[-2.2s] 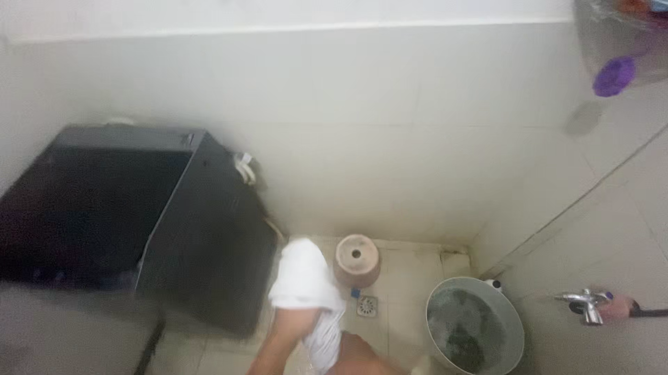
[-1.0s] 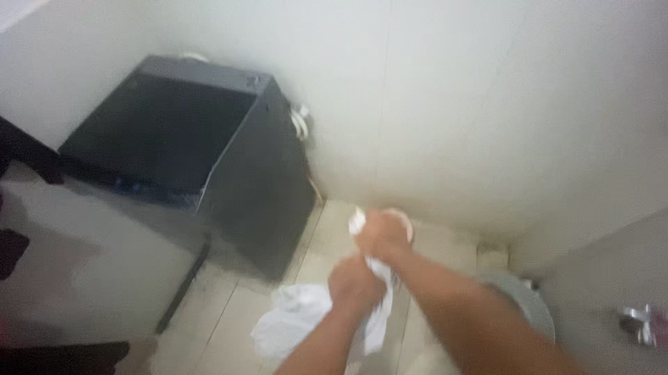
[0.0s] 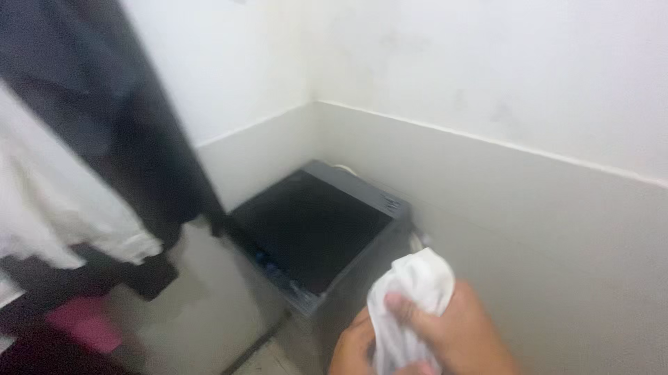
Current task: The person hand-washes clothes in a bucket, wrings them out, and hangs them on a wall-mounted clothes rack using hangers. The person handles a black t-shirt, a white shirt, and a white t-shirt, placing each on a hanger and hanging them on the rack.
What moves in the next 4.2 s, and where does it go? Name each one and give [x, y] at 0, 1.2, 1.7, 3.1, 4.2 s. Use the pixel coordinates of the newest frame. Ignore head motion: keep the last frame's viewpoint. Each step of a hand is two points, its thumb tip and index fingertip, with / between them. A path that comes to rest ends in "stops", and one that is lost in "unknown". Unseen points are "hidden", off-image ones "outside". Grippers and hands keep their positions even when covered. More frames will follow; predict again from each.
white long-sleeved shirt: [407, 312] [304, 296] [257, 246] outside outside
left hand: [397, 357]/[404, 297] [202, 309]/[209, 313] [136, 290]/[154, 278] outside outside
right hand: [397, 296]/[404, 280] [367, 211]/[358, 215] [322, 189]/[327, 187] outside outside

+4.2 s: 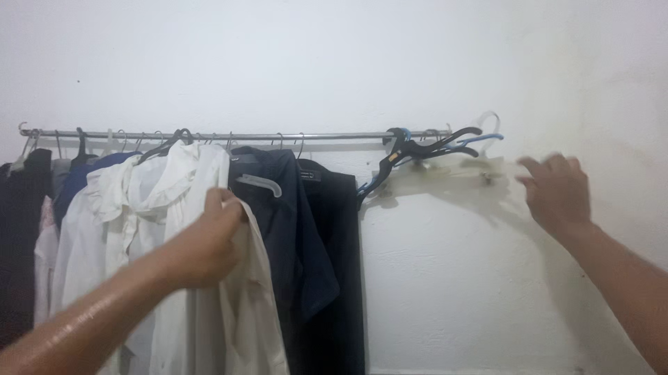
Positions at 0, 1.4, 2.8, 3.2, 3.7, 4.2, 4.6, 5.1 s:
white long-sleeved shirt: [240, 312] outside [281, 351] [316, 314] [382, 243] [379, 234] [370, 243] [361, 239]
clear hanger with yellow label: [485, 167] [228, 342] [216, 311] [294, 231] [350, 141] [351, 151] [350, 166] [347, 166]
left hand: [228, 239]/[241, 220] [205, 361]/[187, 349] [207, 322]/[183, 337] [289, 231]/[266, 207] [313, 159]/[309, 153] [322, 162]/[321, 167] [324, 185]/[317, 181] [316, 178]/[313, 177]
right hand: [521, 176]/[523, 164] [272, 340]/[291, 324] outside [313, 248]/[346, 227] [362, 151]/[401, 136] [371, 156]/[396, 143] [370, 171]/[389, 153] [423, 127]/[436, 130]

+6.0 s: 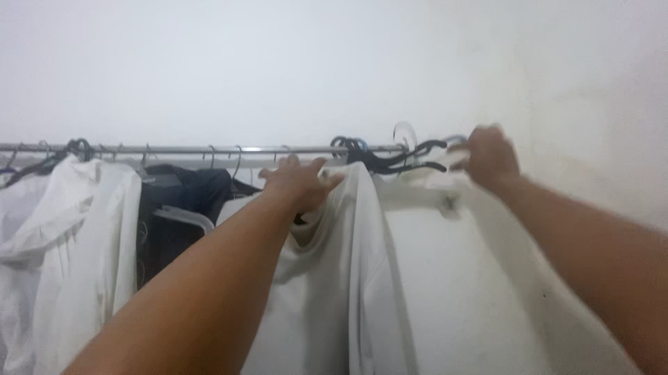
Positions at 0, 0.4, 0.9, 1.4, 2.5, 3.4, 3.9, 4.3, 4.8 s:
white long-sleeved shirt: [324, 292] [308, 298] [308, 298] hidden hidden hidden hidden hidden hidden
clear clip hanger with dark hook: [412, 172] [470, 173] [602, 264] hidden hidden hidden hidden hidden hidden
left hand: [341, 174]/[318, 160] [417, 177]/[395, 155] [484, 216]/[473, 192] outside unknown
right hand: [452, 170]/[453, 152] [492, 174]/[492, 154] [626, 237]/[628, 209] unknown

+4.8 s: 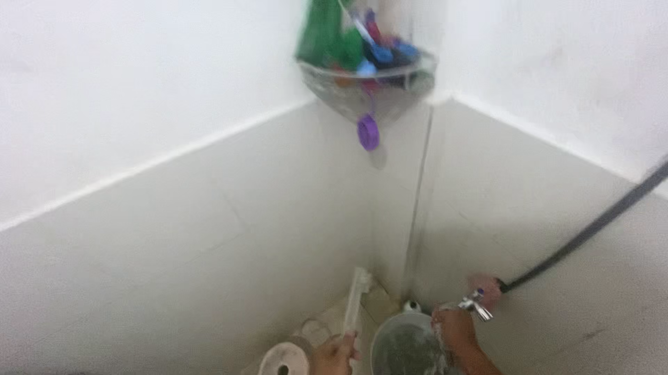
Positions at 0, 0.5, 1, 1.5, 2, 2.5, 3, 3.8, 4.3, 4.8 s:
clear clip hanger with dark hook: [350, 323] [368, 281] [344, 313] [333, 287] [304, 294] outside outside outside outside outside
white sock: [440, 339] [451, 306] [391, 310] [383, 284] [343, 300] [314, 288] [264, 308] [265, 346] [289, 336] [256, 355]
white sock: [436, 354] [419, 342] [394, 324] [385, 299] [348, 316] [336, 308] [321, 313] [321, 348] [321, 373] outside
left hand: [348, 328]/[353, 338] [377, 276]/[385, 300] [341, 323]/[337, 361] [321, 293]/[296, 310] [289, 249]/[285, 252] [306, 272]/[289, 271] [252, 284]/[250, 282] [256, 285]/[242, 287] [243, 319]/[241, 309] [198, 341]/[221, 304]
right hand: [431, 308]/[431, 311] [460, 268]/[452, 281] [371, 276]/[369, 291] [365, 243]/[362, 253] [319, 284]/[322, 262] [326, 279]/[322, 259] [301, 292]/[298, 293] [266, 303]/[270, 297] [284, 291]/[290, 300] [259, 317]/[263, 290]

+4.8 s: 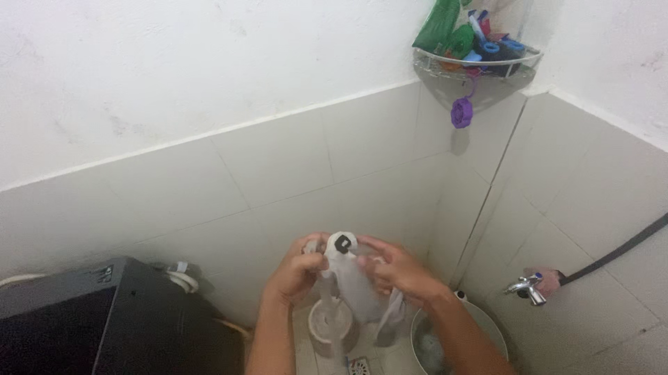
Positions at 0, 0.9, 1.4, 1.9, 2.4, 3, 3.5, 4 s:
clear clip hanger with dark hook: [330, 312] [338, 321] [328, 298] [320, 297] [330, 292] [377, 278] [383, 265] [324, 262]
white sock: [355, 281] [376, 303] [374, 279] [364, 304] [365, 296] [416, 254] [406, 253] [346, 241]
white sock: [390, 318] [397, 318] [402, 314] [394, 308] [383, 310] [426, 268] [421, 265] hidden
left hand: [324, 263]/[337, 244] [354, 271]/[350, 267] [359, 276]/[352, 263] [353, 277]/[343, 263] [365, 266]/[356, 255] [363, 337]/[341, 317] [365, 327]/[359, 326] [310, 309]/[312, 316]
right hand: [360, 257]/[356, 244] [370, 266]/[368, 262] [368, 267]/[368, 264] [362, 268]/[361, 268] [369, 249]/[362, 254] [413, 229]/[412, 236] [418, 208]/[416, 216] [361, 296]/[364, 282]

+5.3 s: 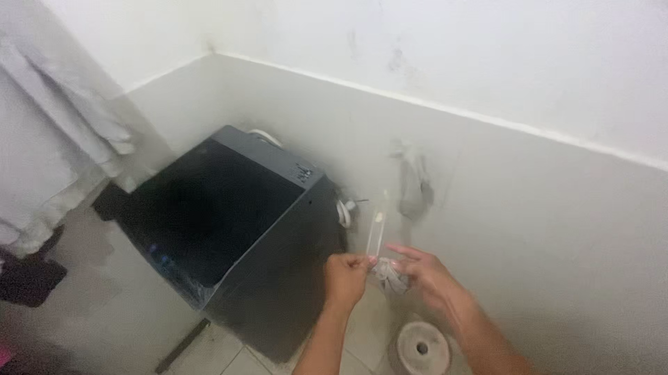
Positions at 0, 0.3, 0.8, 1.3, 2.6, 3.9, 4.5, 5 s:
clear clip hanger with dark hook: [379, 217] [348, 190] [299, 194] [189, 129] outside outside outside outside
white sock: [412, 179] [381, 170] [327, 160] [217, 121] outside outside outside hidden
white sock: [390, 276] [372, 267] [320, 270] hidden hidden outside outside outside
left hand: [375, 259]/[371, 261] [359, 249]/[358, 250] [296, 256]/[295, 260] [194, 173]/[194, 178] outside outside outside outside
right hand: [394, 264]/[388, 250] [380, 253]/[382, 229] [330, 260]/[337, 218] [185, 157]/[200, 156] outside outside outside outside

